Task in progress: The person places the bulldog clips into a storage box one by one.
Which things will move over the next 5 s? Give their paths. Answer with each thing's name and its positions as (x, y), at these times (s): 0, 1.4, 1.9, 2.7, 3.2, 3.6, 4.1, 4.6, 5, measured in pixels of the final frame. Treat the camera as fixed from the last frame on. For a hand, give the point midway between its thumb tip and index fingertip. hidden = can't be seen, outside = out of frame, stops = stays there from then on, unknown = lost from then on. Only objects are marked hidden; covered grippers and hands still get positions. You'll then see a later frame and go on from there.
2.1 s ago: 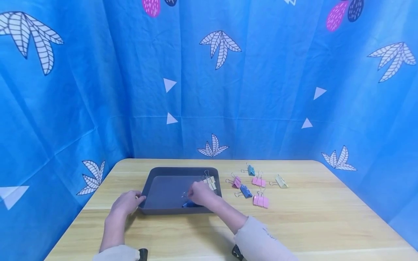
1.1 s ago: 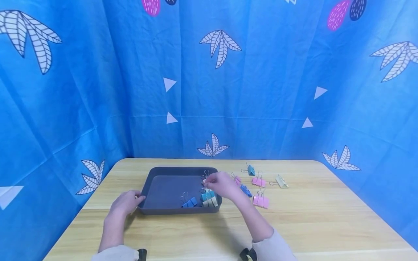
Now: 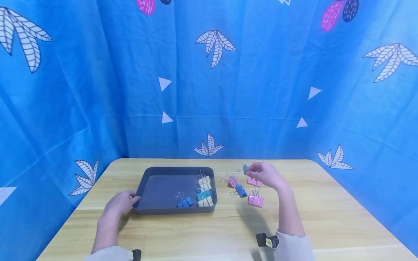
large pink bulldog clip: (256, 201) (256, 201) (255, 202) (257, 200) (257, 199) (257, 197) (256, 194) (254, 191) (252, 188)
right hand: (244, 175) (255, 197) (254, 199) (257, 193) (256, 192) (254, 191) (254, 189) (251, 185) (249, 183)

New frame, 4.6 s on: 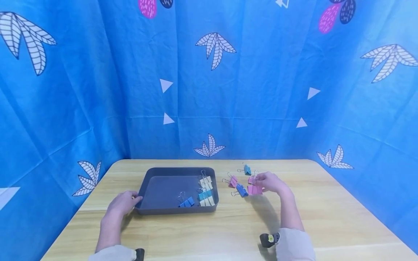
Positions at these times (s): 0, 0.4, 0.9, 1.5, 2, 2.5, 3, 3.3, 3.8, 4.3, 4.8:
large pink bulldog clip: (255, 190) (253, 187) (244, 183) (235, 181) (228, 179) (221, 178) (216, 177) (212, 176) (206, 177) (200, 180) (194, 184)
right hand: (252, 185) (250, 182) (242, 178) (233, 176) (225, 175) (218, 173) (212, 171) (208, 171) (203, 171) (197, 174) (190, 178)

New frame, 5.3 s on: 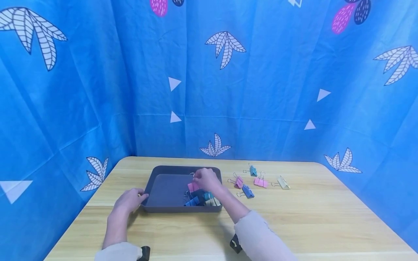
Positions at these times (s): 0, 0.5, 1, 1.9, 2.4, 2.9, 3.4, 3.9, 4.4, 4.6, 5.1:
right hand: (191, 181) (190, 186) (191, 186) (217, 168) (236, 166) (241, 180) (238, 190) (241, 194) (244, 194) stops

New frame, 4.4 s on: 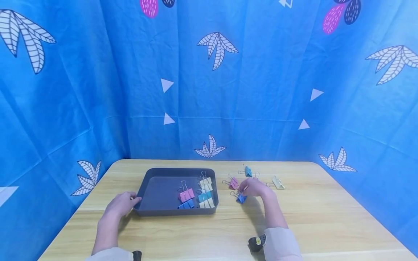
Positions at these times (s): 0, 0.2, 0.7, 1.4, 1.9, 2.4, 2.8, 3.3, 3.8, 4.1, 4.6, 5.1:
blue bulldog clip: (242, 198) (241, 198) (242, 199) (239, 195) (234, 192) (227, 184) (222, 179) (218, 175) (210, 174) (203, 174) (196, 177) (191, 183)
right hand: (239, 195) (239, 195) (240, 195) (238, 191) (233, 187) (227, 180) (221, 175) (217, 171) (208, 170) (202, 169) (195, 172) (189, 179)

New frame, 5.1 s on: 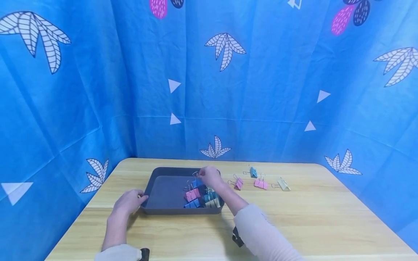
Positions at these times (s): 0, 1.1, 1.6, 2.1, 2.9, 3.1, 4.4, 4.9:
right hand: (195, 178) (197, 177) (201, 171) (210, 167) (230, 168) (234, 171) (235, 181) (234, 178)

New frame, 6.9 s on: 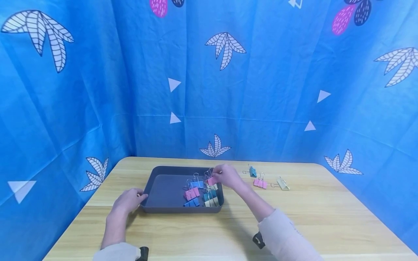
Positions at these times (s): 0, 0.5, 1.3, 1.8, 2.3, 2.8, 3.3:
pink bulldog clip: (212, 181) (204, 183) (191, 187) (182, 190) (175, 194) (173, 200) (174, 203)
right hand: (210, 176) (201, 178) (188, 182) (180, 185) (172, 187) (171, 193) (173, 197)

